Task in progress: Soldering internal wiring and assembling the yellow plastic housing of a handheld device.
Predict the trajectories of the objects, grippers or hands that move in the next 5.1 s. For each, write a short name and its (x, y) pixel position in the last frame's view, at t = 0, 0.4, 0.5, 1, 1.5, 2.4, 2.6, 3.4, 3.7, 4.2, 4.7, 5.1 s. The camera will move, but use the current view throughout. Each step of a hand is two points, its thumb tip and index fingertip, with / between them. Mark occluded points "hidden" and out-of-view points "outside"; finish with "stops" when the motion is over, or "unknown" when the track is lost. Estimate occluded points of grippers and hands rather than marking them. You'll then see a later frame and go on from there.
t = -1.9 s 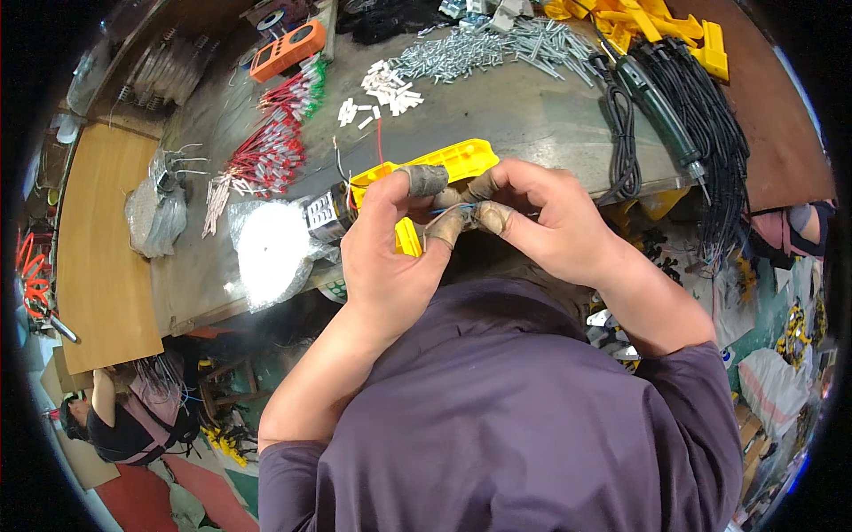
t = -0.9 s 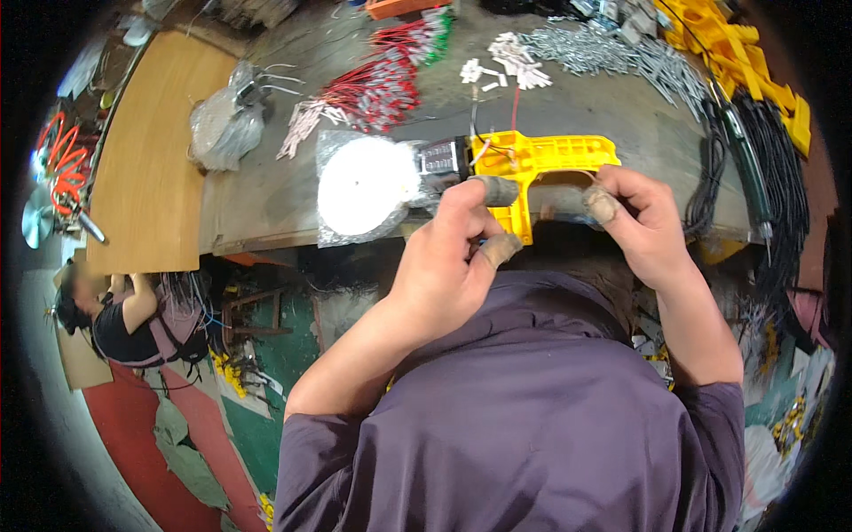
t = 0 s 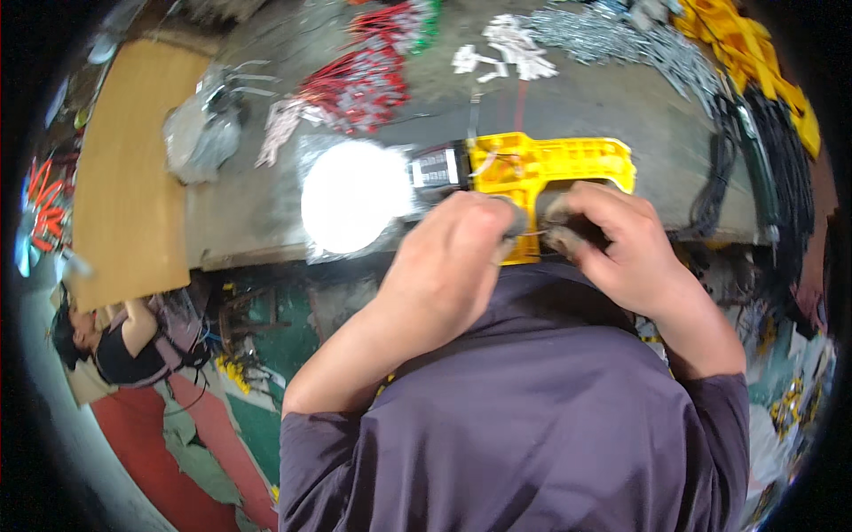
black power cord with blue and brown leads: (546, 231) (561, 245) (546, 248) (565, 236) (565, 254) (571, 241) (570, 243) (657, 236) (658, 237) (544, 239) (538, 221) (529, 206)
white insulating sleeve: hidden hidden hidden hidden hidden (480, 178) (482, 184) (517, 212) (528, 219) hidden hidden hidden
left hand: (496, 244)/(505, 216) (347, 148)/(323, 120) (296, 130)/(276, 109) (283, 123)/(254, 102) (289, 136)/(279, 100) (502, 189)/(444, 150) (502, 193)/(449, 155) (523, 228)/(501, 174) (529, 232)/(501, 159) (486, 195)/(431, 153) (489, 180)/(446, 132) (492, 192)/(453, 133)
right hand: (567, 241)/(562, 216) (562, 235)/(560, 220) (560, 240)/(558, 224) (569, 216)/(575, 211) (569, 233)/(574, 224) (574, 227)/(593, 210) (569, 228)/(587, 210) (552, 259)/(549, 188) (538, 265)/(535, 182) (547, 217)/(536, 201) (530, 180)/(517, 164) (526, 180)/(530, 172)

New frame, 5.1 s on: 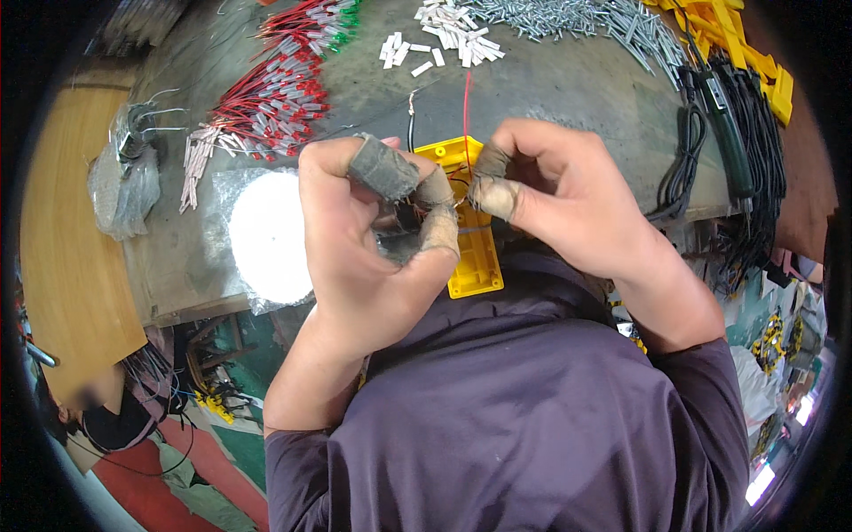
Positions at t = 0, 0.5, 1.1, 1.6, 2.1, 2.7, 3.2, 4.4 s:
black power cord with blue and brown leads: (486, 227) (473, 217) (521, 187) (473, 203) (561, 128) (493, 133) (559, 199) (540, 175)
left hand: (439, 217)/(382, 157) (454, 219)/(444, 209) (431, 206)/(437, 180) (434, 200)/(458, 172) (427, 153)/(383, 59) (473, 114)/(419, 49) (460, 151)/(473, 52) (496, 166)/(471, 88)
right hand: (480, 197)/(482, 185) (494, 220)/(474, 209) (490, 214)/(484, 181) (491, 207)/(477, 181) (564, 152)/(539, 155) (503, 167)/(523, 161) (573, 142)/(544, 94) (564, 161)/(553, 152)

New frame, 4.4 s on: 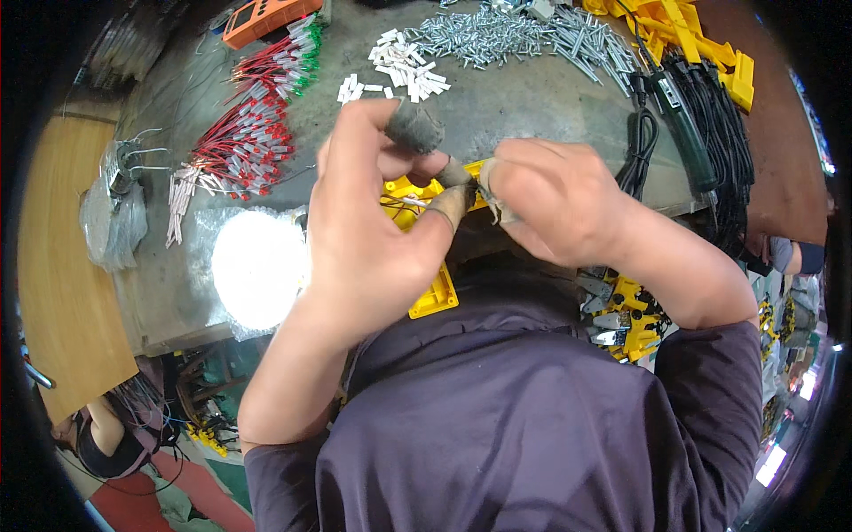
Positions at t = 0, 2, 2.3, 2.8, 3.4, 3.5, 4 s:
black power cord with blue and brown leads: (474, 197) (517, 172) (504, 165) stops
thin solder wire: hidden hidden (333, 148) (342, 148) (307, 138) (325, 141) (350, 145)
black and orange soldering iron: hidden hidden hidden outside outside (567, 22) (559, 89)
left hand: (439, 193)/(408, 126) (412, 172)/(380, 122) (359, 146)/(309, 99) (320, 161)/(312, 124) (286, 159)/(249, 118) (293, 163)/(260, 121) (310, 168)/(285, 128)
right hand: (502, 181)/(488, 175) (574, 193)/(555, 155) (568, 203)/(540, 130) (428, 21)/outside outside outside (605, 54)/(589, 47)

